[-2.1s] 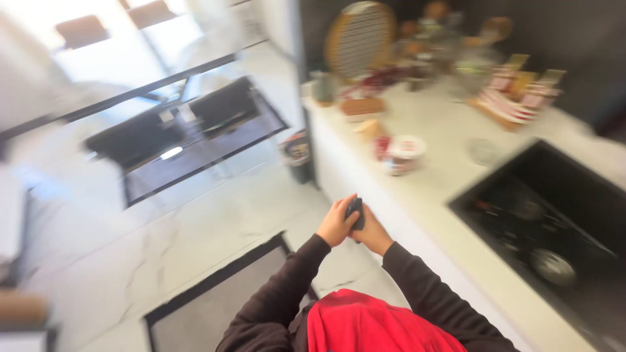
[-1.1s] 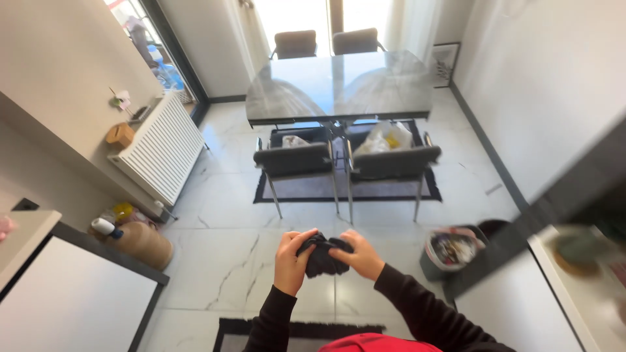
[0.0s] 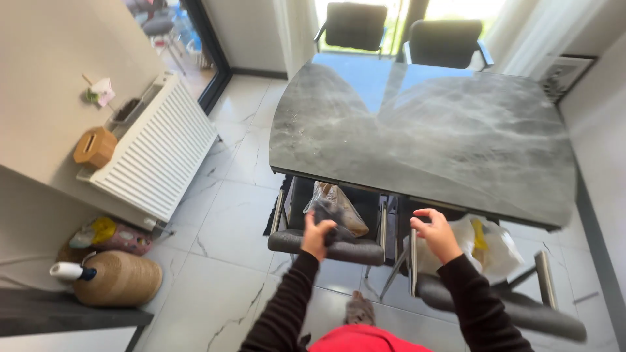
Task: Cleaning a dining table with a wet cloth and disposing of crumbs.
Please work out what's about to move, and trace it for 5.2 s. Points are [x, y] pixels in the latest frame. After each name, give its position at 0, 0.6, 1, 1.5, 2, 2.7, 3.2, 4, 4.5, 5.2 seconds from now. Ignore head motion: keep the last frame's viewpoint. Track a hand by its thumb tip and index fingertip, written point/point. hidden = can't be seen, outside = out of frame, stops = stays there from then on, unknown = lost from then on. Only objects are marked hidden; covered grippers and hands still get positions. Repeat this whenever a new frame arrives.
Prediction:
dark gray cleaning cloth: [328, 218] [274, 153] [279, 144] [350, 143] [297, 154] [393, 125] [282, 124] [294, 122] [327, 137] [330, 130]
left hand: [332, 225]/[320, 208] [282, 153]/[265, 154] [279, 144]/[271, 141] [352, 154]/[355, 138] [299, 157]/[288, 150] [385, 133]/[389, 124] [287, 129]/[280, 122] [300, 130]/[299, 123] [329, 141]/[321, 137] [331, 135]/[333, 129]
right hand: [412, 219]/[414, 213] [402, 171]/[413, 163] [403, 164]/[416, 152] stops

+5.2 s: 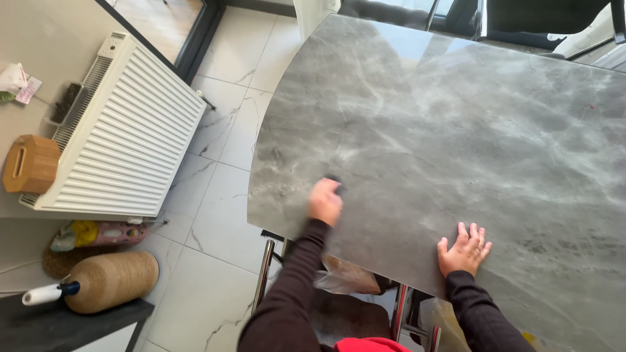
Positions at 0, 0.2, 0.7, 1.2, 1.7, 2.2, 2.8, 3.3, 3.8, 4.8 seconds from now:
dark gray cleaning cloth: [333, 185] [417, 231] [256, 140] [445, 183] [259, 106] [458, 176] [298, 48] [497, 90] [346, 76] [355, 101]
left hand: [334, 193]/[337, 183] [410, 248]/[419, 237] [264, 146]/[258, 136] [431, 190]/[435, 188] [265, 112]/[260, 102] [445, 184]/[451, 183] [302, 54]/[296, 42] [482, 101]/[489, 101] [347, 78]/[353, 79] [353, 109]/[360, 101]
right hand: [443, 238]/[461, 220] [442, 238]/[461, 221] [440, 237]/[459, 220] [443, 240]/[461, 225] [478, 234]/[505, 223] [481, 237]/[511, 225] [485, 242]/[513, 232] [485, 243]/[511, 233] [480, 232]/[507, 221] [484, 234]/[508, 219]

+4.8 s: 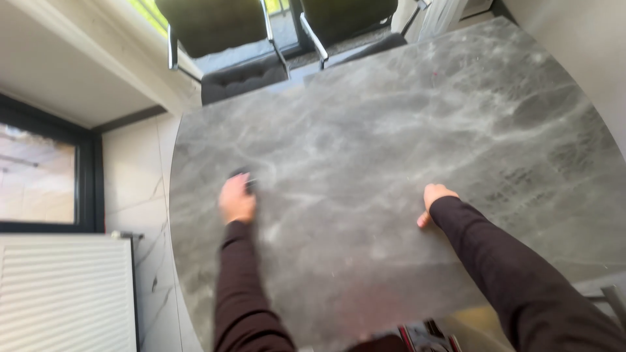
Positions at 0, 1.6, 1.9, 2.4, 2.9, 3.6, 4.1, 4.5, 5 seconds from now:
dark gray cleaning cloth: [245, 181] [254, 327] [377, 233] [390, 291] [229, 265] [444, 215] [243, 234] [391, 105] [311, 92]
left hand: [248, 189]/[249, 178] [267, 316]/[259, 308] [387, 241]/[381, 230] [396, 309]/[399, 293] [237, 265]/[229, 258] [444, 225]/[448, 213] [258, 216]/[253, 219] [388, 119]/[392, 112] [318, 88]/[317, 91]
right hand: [426, 226]/[436, 199] [548, 246]/[582, 248] [542, 245]/[577, 250] [545, 238]/[577, 241] [566, 228]/[594, 225] [577, 266]/[592, 243] [521, 209]/[522, 219] [605, 219]/[607, 217] [585, 271]/[585, 268]

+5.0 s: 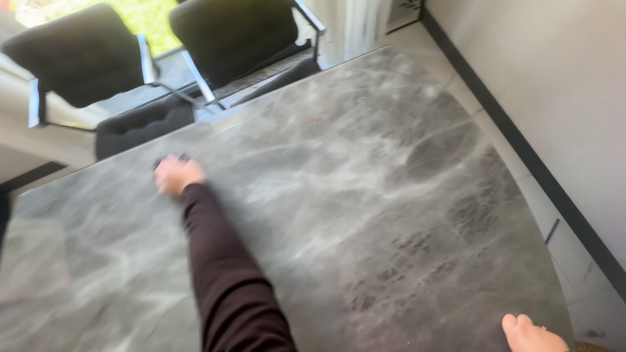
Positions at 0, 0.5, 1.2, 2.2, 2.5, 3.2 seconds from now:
dark gray cleaning cloth: [170, 162] [432, 68] [238, 216] [305, 287] [292, 317] [377, 334]
left hand: [180, 157]/[180, 159] [427, 81]/[439, 72] [248, 219]/[239, 204] [294, 295]/[306, 289] [310, 321]/[296, 302] [372, 328]/[384, 335]
right hand: [522, 335]/[521, 332] [513, 335]/[512, 329] outside/[516, 328] outside/[520, 331] [518, 331]/[515, 324] outside

